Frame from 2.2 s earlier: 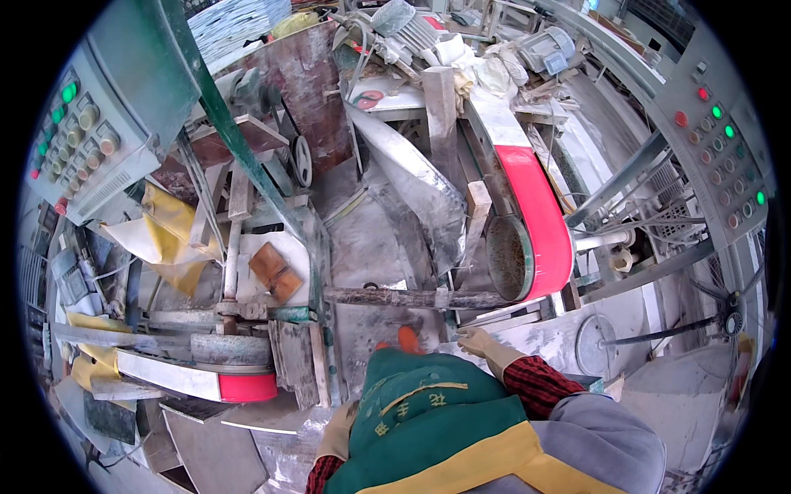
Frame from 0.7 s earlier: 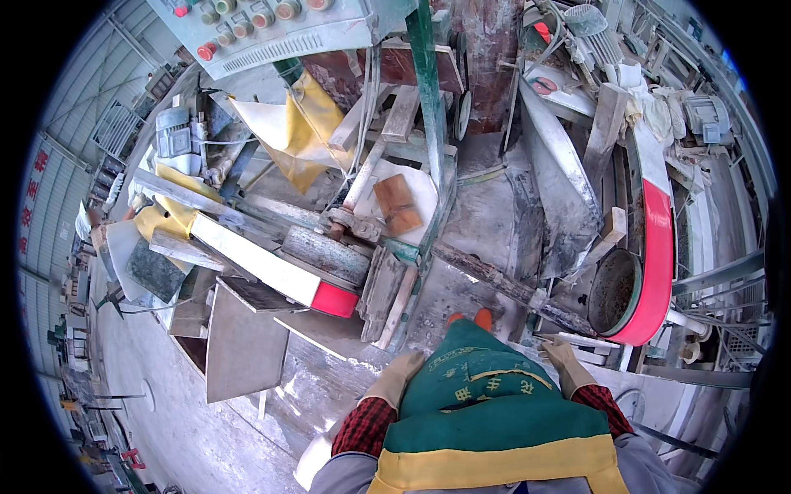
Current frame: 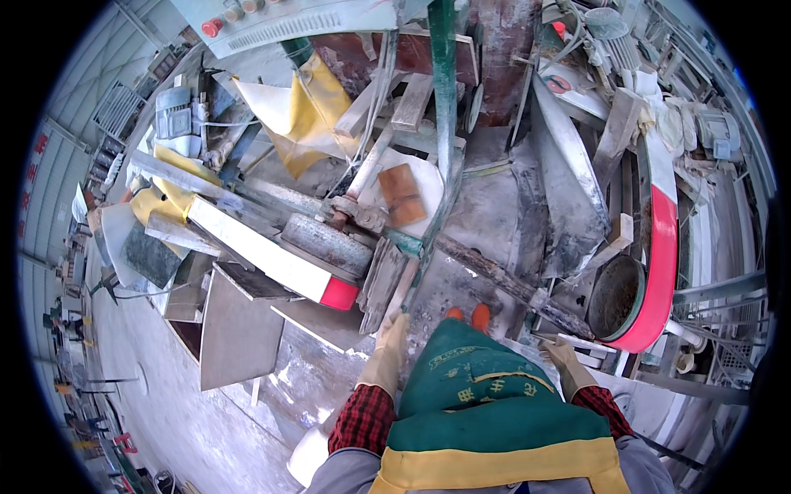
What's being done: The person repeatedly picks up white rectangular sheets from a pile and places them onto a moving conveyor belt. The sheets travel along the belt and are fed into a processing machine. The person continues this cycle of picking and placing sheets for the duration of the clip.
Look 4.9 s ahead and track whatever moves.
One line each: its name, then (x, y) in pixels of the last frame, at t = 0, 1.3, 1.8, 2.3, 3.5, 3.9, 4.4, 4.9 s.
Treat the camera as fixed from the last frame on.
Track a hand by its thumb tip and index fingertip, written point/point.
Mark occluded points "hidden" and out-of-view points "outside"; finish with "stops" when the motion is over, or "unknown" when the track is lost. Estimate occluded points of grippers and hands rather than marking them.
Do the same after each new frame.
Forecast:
white rectangular tile: (313, 284) (356, 245) (558, 201) (653, 200) (657, 185) stops
white rectangular tile: (294, 274) (294, 274) (294, 274) (294, 274) (294, 274) (269, 261) (442, 183) (649, 210)
left hand: (404, 316)/(402, 311) (384, 263)/(384, 261) (537, 237)/(539, 240) (453, 222)/(453, 228) (310, 262)/(308, 263) (293, 257)/(257, 268) (446, 223)/(424, 186) (527, 230)/(528, 199)
right hand: (544, 344)/(542, 336) (509, 261)/(505, 266) (539, 233)/(540, 221) (642, 206)/(650, 208) (660, 205)/(657, 196) (568, 202)/(567, 197) (480, 211)/(478, 194) (643, 216)/(663, 222)

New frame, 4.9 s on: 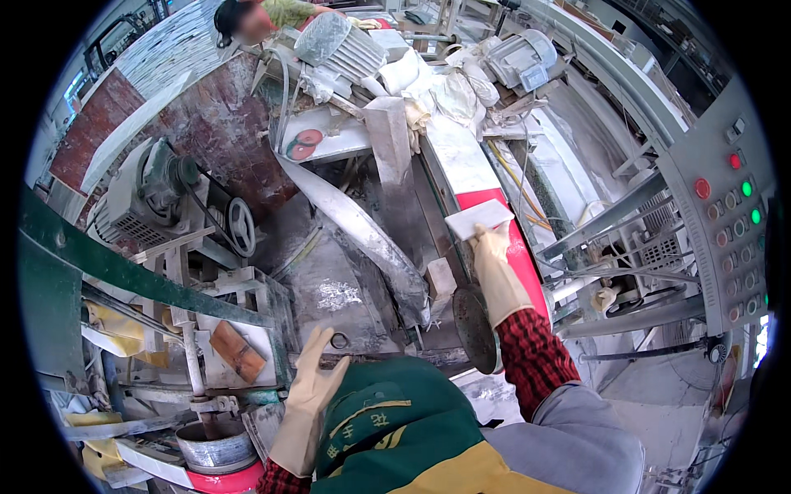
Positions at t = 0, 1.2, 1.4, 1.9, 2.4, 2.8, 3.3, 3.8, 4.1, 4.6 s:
white rectangular tile: (478, 219) (484, 196) (484, 196) (484, 196) (484, 196) (484, 196) (484, 196) hidden hidden hidden
white rectangular tile: (177, 475) (176, 470) (165, 464) (216, 425) (358, 310) (488, 224) (489, 213) stops
white rectangular tile: hidden hidden hidden hidden hidden hidden (168, 475) (168, 475) (169, 470) (242, 428)
left hand: (345, 364)/(327, 332) (184, 458)/(174, 474) (188, 453)/(177, 461) (198, 466)/(189, 466) (373, 350)/(356, 300) (336, 368)/(317, 335) (295, 389)/(275, 369) (189, 444)/(173, 454) (178, 458)/(167, 470) (199, 457)/(177, 460)
right hand: (475, 229)/(503, 213) (488, 236)/(490, 224) (466, 275)/(468, 264) (373, 304)/(373, 292) (366, 321)/(374, 281) (486, 231)/(510, 227) (502, 226)/(512, 216) (495, 225)/(494, 216) (438, 265)/(424, 258) (379, 305)/(381, 293)

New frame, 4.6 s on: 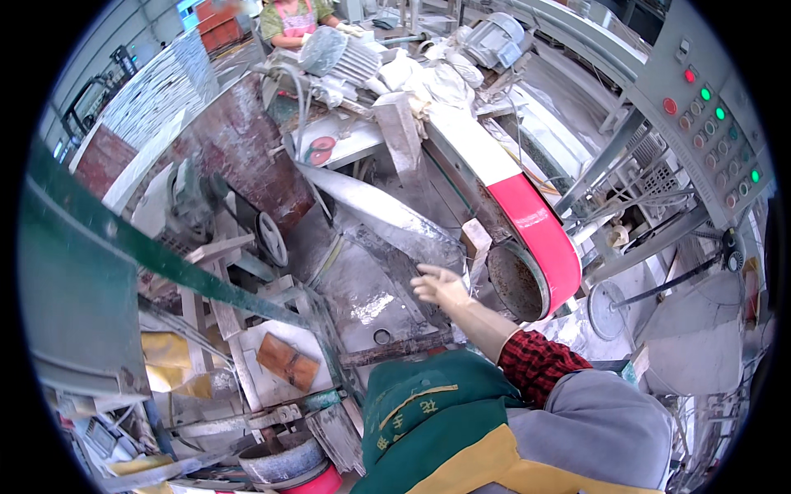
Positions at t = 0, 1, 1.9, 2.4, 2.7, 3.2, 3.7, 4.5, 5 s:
white rectangular tile: (312, 426) (507, 191) (510, 175) stops
white rectangular tile: hidden hidden outside outside outside outside (283, 443) (508, 204) (516, 190)
left hand: (266, 475)/(242, 484) (402, 332)/(379, 306) (256, 457)/(237, 471) (227, 482)/(211, 493) (256, 484)/(236, 490) (224, 480)/(209, 486) (267, 462)/(247, 469) (408, 257)/(398, 241) (341, 338)/(339, 332)
right hand: (422, 277)/(420, 268) (500, 200)/(525, 193) (483, 219)/(477, 204) (404, 273)/(403, 257) (399, 287)/(398, 272) (369, 307)/(365, 293) (382, 322)/(375, 312) (501, 228)/(500, 214) (505, 200)/(512, 190)

